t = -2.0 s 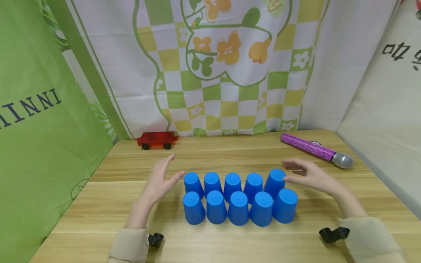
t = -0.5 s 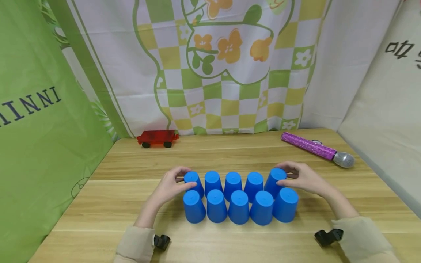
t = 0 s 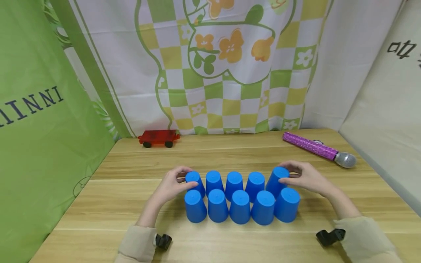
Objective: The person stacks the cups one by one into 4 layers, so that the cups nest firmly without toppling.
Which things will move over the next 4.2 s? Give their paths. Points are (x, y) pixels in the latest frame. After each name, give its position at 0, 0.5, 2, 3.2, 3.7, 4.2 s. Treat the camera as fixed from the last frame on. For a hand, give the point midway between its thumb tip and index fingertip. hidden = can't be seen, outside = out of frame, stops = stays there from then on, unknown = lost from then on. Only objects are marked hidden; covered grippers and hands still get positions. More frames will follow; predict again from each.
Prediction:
blue plastic cup: (278, 180) (281, 177) (248, 150) (242, 164) stops
right hand: (281, 173) (286, 167) (248, 140) (242, 156) (245, 152) (275, 142)

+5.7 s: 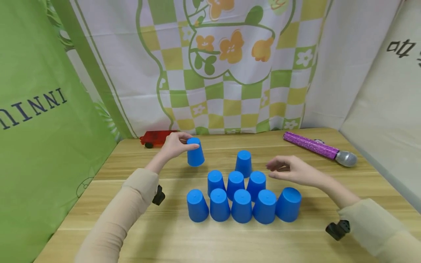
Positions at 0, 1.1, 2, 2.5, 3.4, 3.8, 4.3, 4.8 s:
blue plastic cup: (195, 152) (222, 162) (227, 163) stops
blue plastic cup: (257, 183) (257, 183) (256, 184) (256, 184) (269, 174) (280, 165) (272, 156) (263, 160)
left hand: (199, 142) (228, 153) (231, 156) (231, 156) (203, 153) (197, 161) (209, 169) (212, 173)
right hand: (270, 170) (263, 178) (259, 179) (261, 180) (274, 167) (284, 155) (277, 146) (266, 151)

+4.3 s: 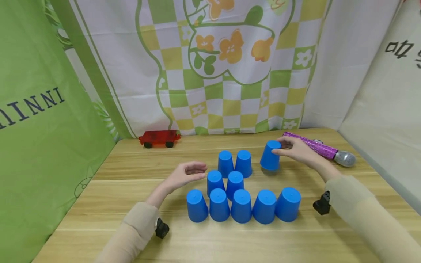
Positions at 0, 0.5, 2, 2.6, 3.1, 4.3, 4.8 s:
blue plastic cup: (271, 156) (263, 160) (262, 165) stops
blue plastic cup: (215, 182) (215, 182) (213, 181) (197, 176) (194, 164) (209, 164) (209, 165)
left hand: (208, 169) (211, 174) (216, 174) (198, 166) (196, 154) (211, 155) (211, 157)
right hand: (276, 146) (266, 151) (272, 155) (297, 154) (301, 168) (294, 189) (292, 191)

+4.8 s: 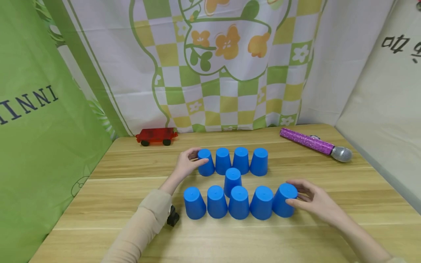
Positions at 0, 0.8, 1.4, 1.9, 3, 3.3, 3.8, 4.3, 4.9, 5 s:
blue plastic cup: (285, 200) (285, 200) (289, 185) (284, 152) (252, 136) (252, 139) stops
blue plastic cup: (195, 203) (195, 203) (195, 203) (195, 203) (195, 203) (195, 202) (195, 203) (195, 202) (188, 198) (187, 196)
left hand: (208, 154) (197, 154) (173, 161) (171, 174) (191, 188) (195, 191) (197, 194) (197, 193) (191, 188) (189, 185)
right hand: (289, 188) (288, 188) (295, 172) (291, 140) (255, 126) (255, 129) (256, 132) (256, 132) (260, 137) (263, 139)

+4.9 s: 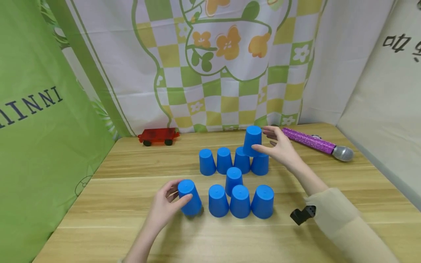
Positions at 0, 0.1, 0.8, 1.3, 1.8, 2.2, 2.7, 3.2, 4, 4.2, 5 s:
blue plastic cup: (189, 197) (188, 195) (190, 156) (200, 140) (211, 138) (212, 142) stops
blue plastic cup: (262, 202) (262, 202) (262, 202) (262, 202) (262, 202) (262, 202) (262, 202) (262, 202) (273, 192) (277, 186) (284, 157)
left hand: (192, 187) (191, 184) (192, 147) (203, 130) (214, 128) (215, 132) (216, 133) (216, 134) (204, 141) (199, 145) (191, 162)
right hand: (261, 136) (264, 139) (276, 167) (273, 186) (269, 191) (268, 190) (265, 192) (265, 193) (278, 180) (284, 174) (290, 146)

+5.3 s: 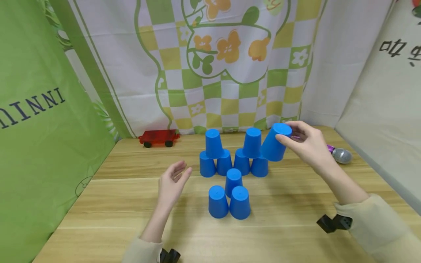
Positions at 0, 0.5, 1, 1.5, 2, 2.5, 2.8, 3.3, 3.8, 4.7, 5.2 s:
blue plastic cup: (276, 142) (254, 127) (236, 124) (232, 132) (232, 140) stops
blue plastic cup: (218, 202) (218, 202) (218, 202) (218, 202) (218, 201) (218, 201) (218, 201) (217, 201) (214, 200) (197, 156) (206, 126)
left hand: (191, 164) (195, 171) (204, 178) (215, 188) (220, 191) (221, 192) (221, 192) (220, 191) (216, 188) (200, 145) (208, 115)
right hand: (282, 131) (259, 115) (240, 114) (235, 123) (233, 132) (233, 133) (232, 133) (233, 133) (235, 124) (264, 150) (260, 177)

